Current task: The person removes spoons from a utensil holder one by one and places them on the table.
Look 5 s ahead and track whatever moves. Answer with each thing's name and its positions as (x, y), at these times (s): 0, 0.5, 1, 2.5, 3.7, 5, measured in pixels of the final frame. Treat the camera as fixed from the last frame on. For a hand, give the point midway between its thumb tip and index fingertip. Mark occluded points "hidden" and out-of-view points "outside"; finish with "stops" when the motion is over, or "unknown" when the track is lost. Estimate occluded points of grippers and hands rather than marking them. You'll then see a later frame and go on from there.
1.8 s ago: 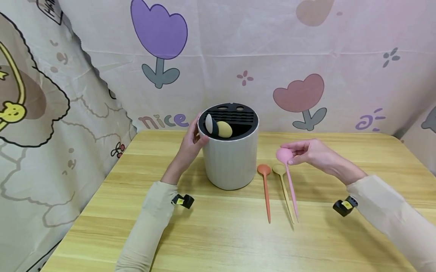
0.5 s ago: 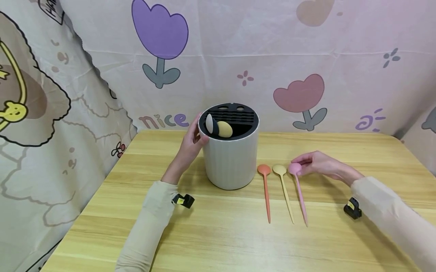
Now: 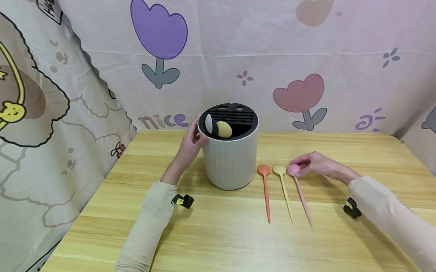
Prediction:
yellow plastic spoon: (224, 129) (224, 129) (224, 129) (224, 129) (230, 112) (241, 125)
right hand: (291, 171) (293, 171) (288, 156) (220, 126) (229, 101) (237, 102)

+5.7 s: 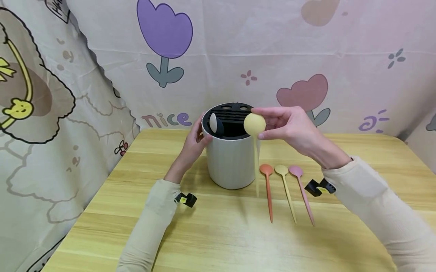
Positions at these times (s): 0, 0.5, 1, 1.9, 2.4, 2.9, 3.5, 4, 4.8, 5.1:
yellow plastic spoon: (255, 147) (265, 163) (273, 177) (303, 181) (315, 184) (320, 187) (321, 188) (320, 190) (322, 193) (322, 193)
right hand: (251, 124) (258, 139) (267, 157) (296, 160) (308, 166) (312, 169) (311, 169) (310, 169) (311, 164) (313, 155)

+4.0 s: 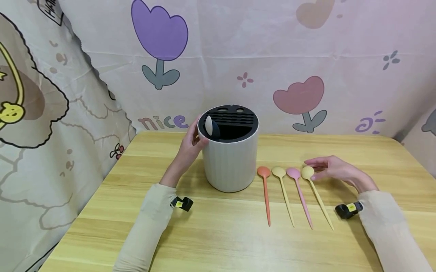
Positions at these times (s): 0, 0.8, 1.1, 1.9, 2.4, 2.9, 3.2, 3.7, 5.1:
dark blue plastic spoon: (216, 129) (216, 129) (216, 129) (216, 129) (216, 129) (216, 124) (217, 124) (218, 114) (239, 87)
right hand: (307, 171) (308, 165) (311, 157) (249, 117) (212, 120) (211, 127) (211, 125) (216, 111) (241, 54)

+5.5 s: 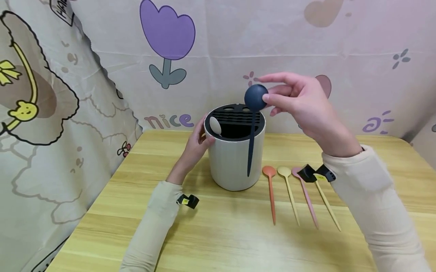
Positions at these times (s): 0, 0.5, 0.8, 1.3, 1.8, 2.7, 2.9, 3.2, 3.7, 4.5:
dark blue plastic spoon: (253, 121) (260, 140) (265, 150) (285, 169) (305, 174) (338, 181) (339, 184) (341, 188) (340, 191) (337, 194)
right hand: (258, 88) (260, 114) (264, 127) (278, 145) (297, 151) (331, 160) (333, 163) (331, 169) (330, 171) (327, 173)

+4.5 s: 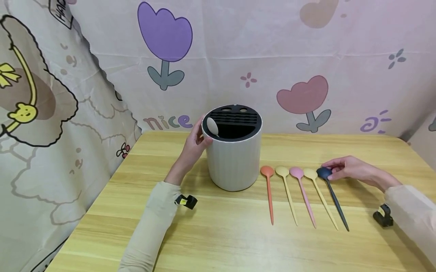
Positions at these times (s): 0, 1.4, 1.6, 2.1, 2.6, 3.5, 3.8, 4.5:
white plastic spoon: (212, 126) (212, 126) (212, 126) (212, 126) (212, 126) (209, 123) (212, 124) (220, 120)
right hand: (325, 173) (288, 136) (277, 126) (248, 114) (231, 114) (204, 123) (209, 121) (217, 119)

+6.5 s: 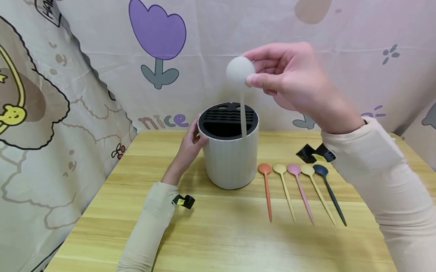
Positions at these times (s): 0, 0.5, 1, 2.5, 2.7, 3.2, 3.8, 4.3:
white plastic spoon: hidden (249, 129) (259, 145) (297, 173) (303, 175) (326, 181) (349, 187) (346, 190)

